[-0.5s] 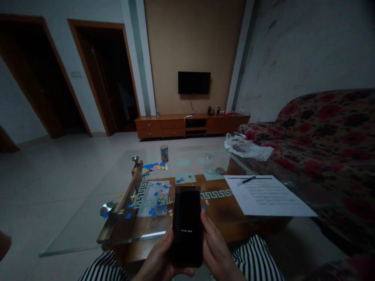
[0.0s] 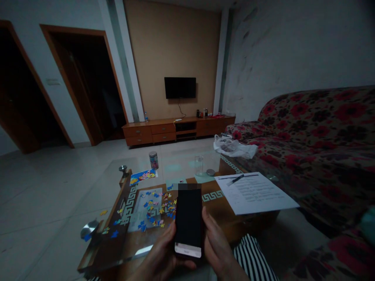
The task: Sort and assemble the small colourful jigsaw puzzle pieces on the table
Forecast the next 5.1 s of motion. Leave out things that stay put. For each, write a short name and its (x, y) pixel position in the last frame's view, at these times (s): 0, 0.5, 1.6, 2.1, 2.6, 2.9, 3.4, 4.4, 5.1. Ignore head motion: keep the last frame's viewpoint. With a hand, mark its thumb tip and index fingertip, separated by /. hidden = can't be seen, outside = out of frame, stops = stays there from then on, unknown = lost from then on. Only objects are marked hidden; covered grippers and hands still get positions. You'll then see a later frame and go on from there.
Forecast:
black smartphone: (189, 221) (188, 225) (261, 196) (263, 196) hidden hidden hidden hidden hidden
right hand: (204, 206)/(191, 206) (196, 206)/(187, 207) (252, 183)/(252, 185) (255, 180)/(255, 183) unknown

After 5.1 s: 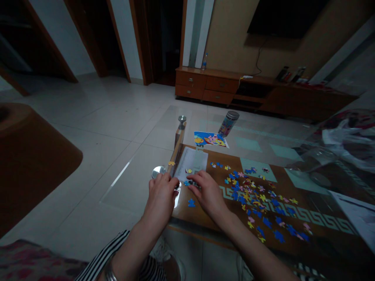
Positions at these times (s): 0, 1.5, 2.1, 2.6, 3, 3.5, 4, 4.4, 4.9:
yellow-green jigsaw piece: (189, 171) (189, 171) (186, 176) (183, 180) stops
left hand: (173, 190)/(178, 188) (170, 179)/(173, 176) (173, 174)/(177, 173) (212, 186)/(220, 179) (224, 187)/(227, 177) (230, 187)/(231, 176) (223, 171)/(224, 170) (224, 174)/(226, 171) (224, 175)/(226, 173)
right hand: (191, 185)/(186, 181) (189, 180)/(184, 176) (193, 189)/(186, 184) (277, 200)/(262, 190) (280, 198)/(268, 189) (280, 198)/(269, 191) (280, 197)/(269, 194) (281, 195)/(271, 193) (284, 185)/(272, 183)

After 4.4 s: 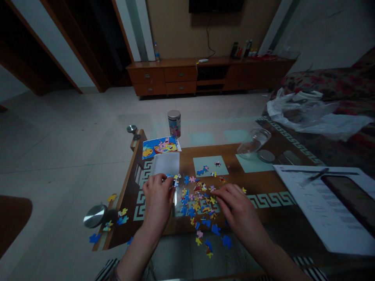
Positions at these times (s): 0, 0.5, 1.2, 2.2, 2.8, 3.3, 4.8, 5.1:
yellow and blue jigsaw piece: hidden hidden (209, 253) (209, 253) (209, 253) (209, 253) (169, 249) (160, 244)
left hand: (170, 186)/(173, 181) (171, 188)/(175, 183) (183, 202)/(189, 200) (171, 205)/(184, 200) (176, 218)/(190, 212) outside/(201, 270) (131, 230)/(136, 220) (113, 228)/(118, 218)
right hand: (220, 197)/(211, 196) (224, 182)/(216, 181) (203, 203)/(197, 198) (213, 206)/(201, 207) (217, 220)/(208, 216) outside/(214, 249) (175, 250)/(176, 251) (147, 229)/(145, 227)

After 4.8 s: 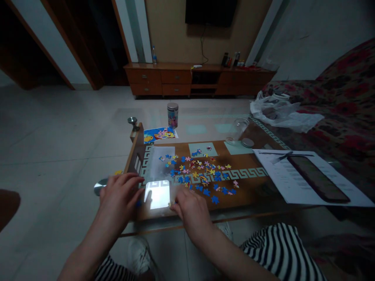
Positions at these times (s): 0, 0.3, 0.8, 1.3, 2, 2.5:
yellow and blue jigsaw piece: (171, 205) (163, 202) (151, 197) (139, 192) stops
left hand: (142, 187)/(145, 182) (126, 188)/(128, 183) (170, 197)/(173, 196) (202, 207)/(207, 194) (204, 206)/(214, 197) (214, 204)/(220, 193)
right hand: (176, 206)/(177, 206) (153, 191)/(150, 191) (206, 195)/(202, 199) unknown

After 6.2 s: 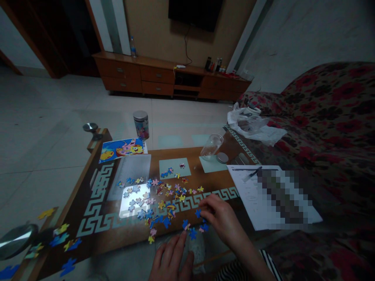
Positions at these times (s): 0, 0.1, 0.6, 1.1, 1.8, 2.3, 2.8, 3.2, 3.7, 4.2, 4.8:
left hand: (188, 256)/(191, 254) (187, 256)/(190, 254) (191, 257)/(189, 253) (191, 253)/(186, 232) (187, 259)/(183, 238) (188, 265)/(187, 257) (188, 270)/(187, 261) (187, 270)/(187, 262) (186, 271)/(186, 263) (188, 276)/(187, 263) (186, 274)/(187, 264)
right hand: (205, 211)/(201, 210) (208, 202)/(203, 198) (206, 190)/(202, 189) (204, 192)/(203, 191) (204, 192)/(204, 191) (204, 189)/(204, 192) (205, 189)/(201, 190) (201, 188)/(198, 188) (200, 183)/(199, 184) (185, 199)/(182, 199) (188, 201)/(184, 200)

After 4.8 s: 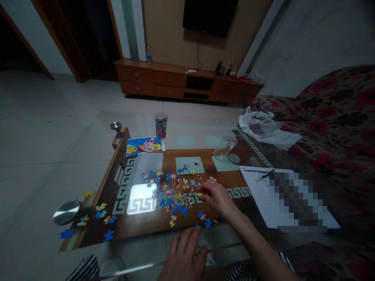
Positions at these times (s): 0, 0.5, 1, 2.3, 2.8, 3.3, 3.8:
left hand: (204, 256)/(205, 247) (202, 256)/(199, 238) (192, 248)/(193, 227) (187, 270)/(183, 237) (174, 242)/(177, 219) (165, 232)/(167, 214) (153, 215)/(157, 205)
right hand: (203, 195)/(199, 193) (205, 195)/(200, 194) (194, 200)/(188, 200) (181, 210)/(177, 210) (180, 199)/(176, 202) (172, 203)/(170, 206) (172, 195)/(165, 194)

